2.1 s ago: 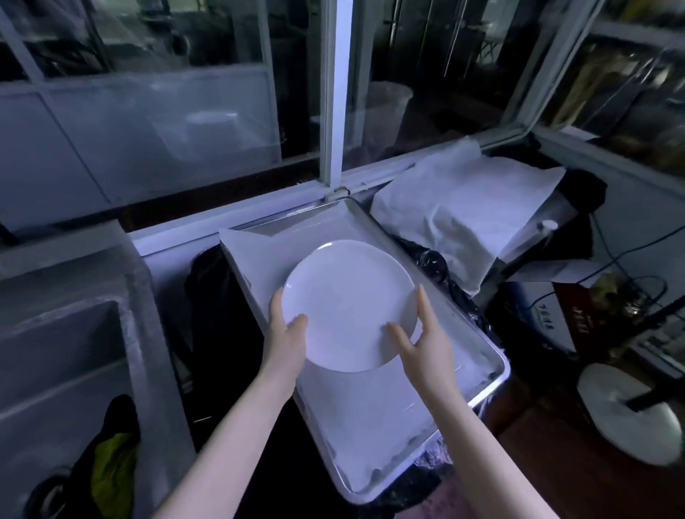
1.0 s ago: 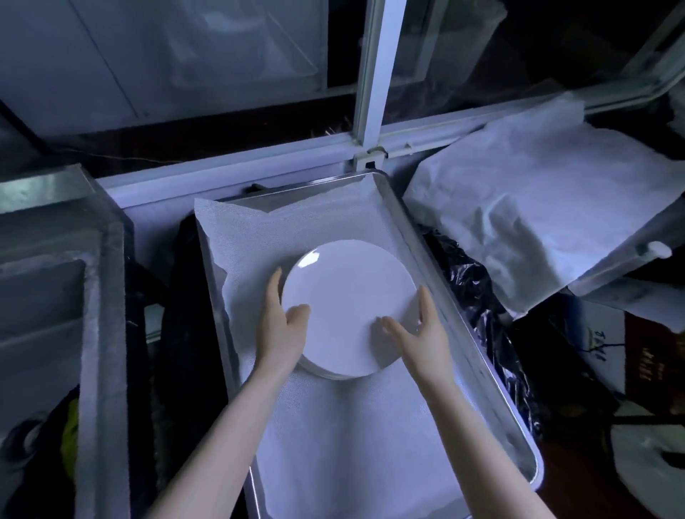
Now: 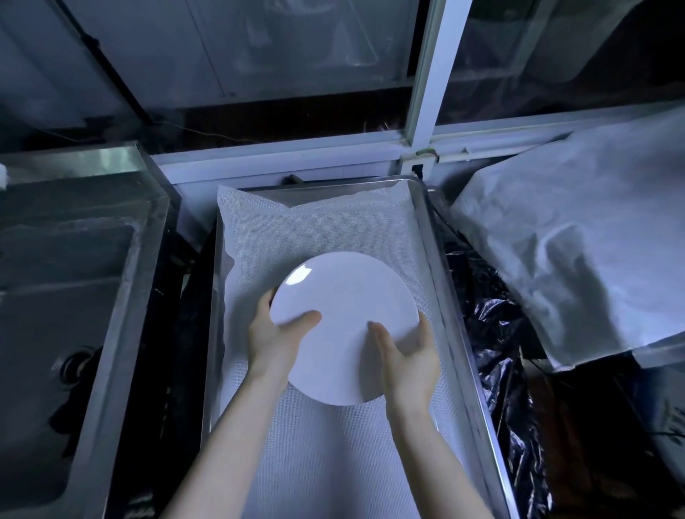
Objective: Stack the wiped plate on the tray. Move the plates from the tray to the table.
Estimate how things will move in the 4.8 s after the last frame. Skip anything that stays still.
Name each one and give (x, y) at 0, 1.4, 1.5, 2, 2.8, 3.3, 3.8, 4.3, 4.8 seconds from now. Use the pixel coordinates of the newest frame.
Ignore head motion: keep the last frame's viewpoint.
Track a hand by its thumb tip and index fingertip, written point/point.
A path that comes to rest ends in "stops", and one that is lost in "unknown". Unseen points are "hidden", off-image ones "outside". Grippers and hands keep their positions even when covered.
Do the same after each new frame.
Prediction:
white round plate (top of a small stack): (344, 327) (408, 412) (431, 482) hidden hidden hidden hidden hidden hidden
left hand: (318, 312)/(290, 289) (362, 386)/(349, 344) (386, 447)/(383, 398) unknown
right hand: (377, 322)/(413, 308) (460, 438)/(488, 422) outside/(516, 518) unknown

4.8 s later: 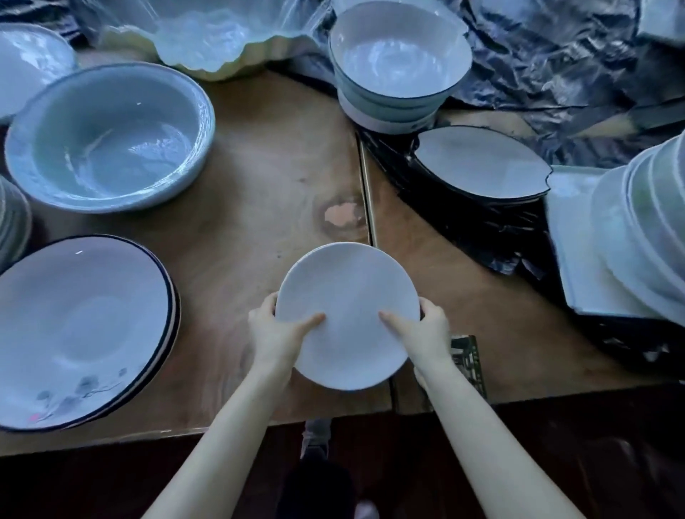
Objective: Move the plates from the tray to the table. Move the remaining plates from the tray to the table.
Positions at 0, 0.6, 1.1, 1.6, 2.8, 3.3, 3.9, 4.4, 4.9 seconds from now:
white round plate (top of a small stack): (347, 315) (345, 299) stops
left hand: (328, 312)/(299, 294) (319, 296)/(288, 276) (314, 288)/(286, 267) (621, 446)/(594, 386) unknown
right hand: (377, 306)/(393, 300) (372, 290)/(387, 293) (387, 291)/(407, 284) outside unknown

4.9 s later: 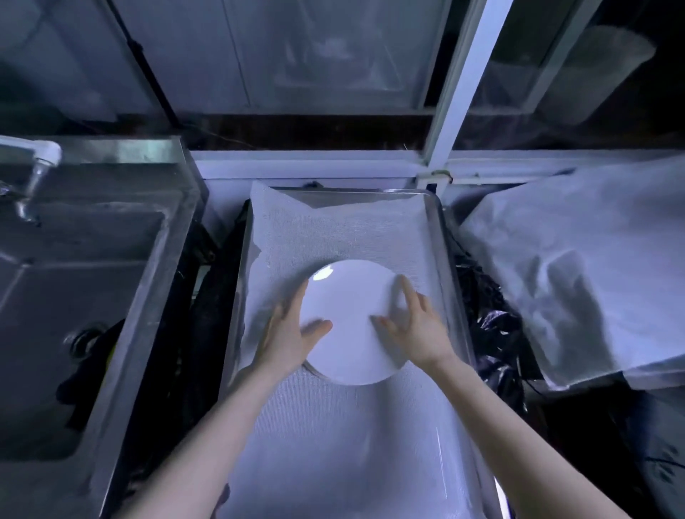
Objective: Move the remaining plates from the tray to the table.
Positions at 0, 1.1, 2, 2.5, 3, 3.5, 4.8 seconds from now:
stack of white round plates: (354, 321) (354, 333) outside hidden hidden hidden hidden
left hand: (333, 322)/(307, 278) (336, 329)/(314, 316) outside unknown
right hand: (375, 318)/(403, 278) (366, 323)/(396, 318) outside unknown

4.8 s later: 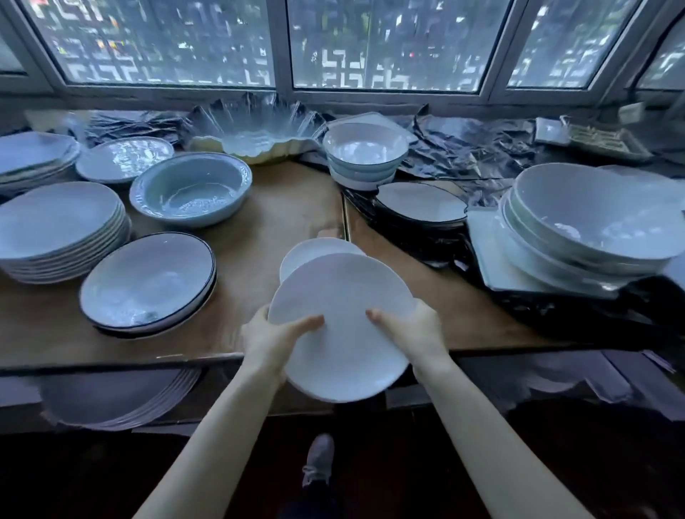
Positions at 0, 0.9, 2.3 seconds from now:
stack of white round plates: (342, 327) (323, 262) (328, 262)
left hand: (326, 319)/(297, 308) (308, 258)/(291, 251) (318, 251)/(298, 253)
right hand: (366, 312)/(382, 311) (338, 247)/(352, 255) (348, 250)/(359, 250)

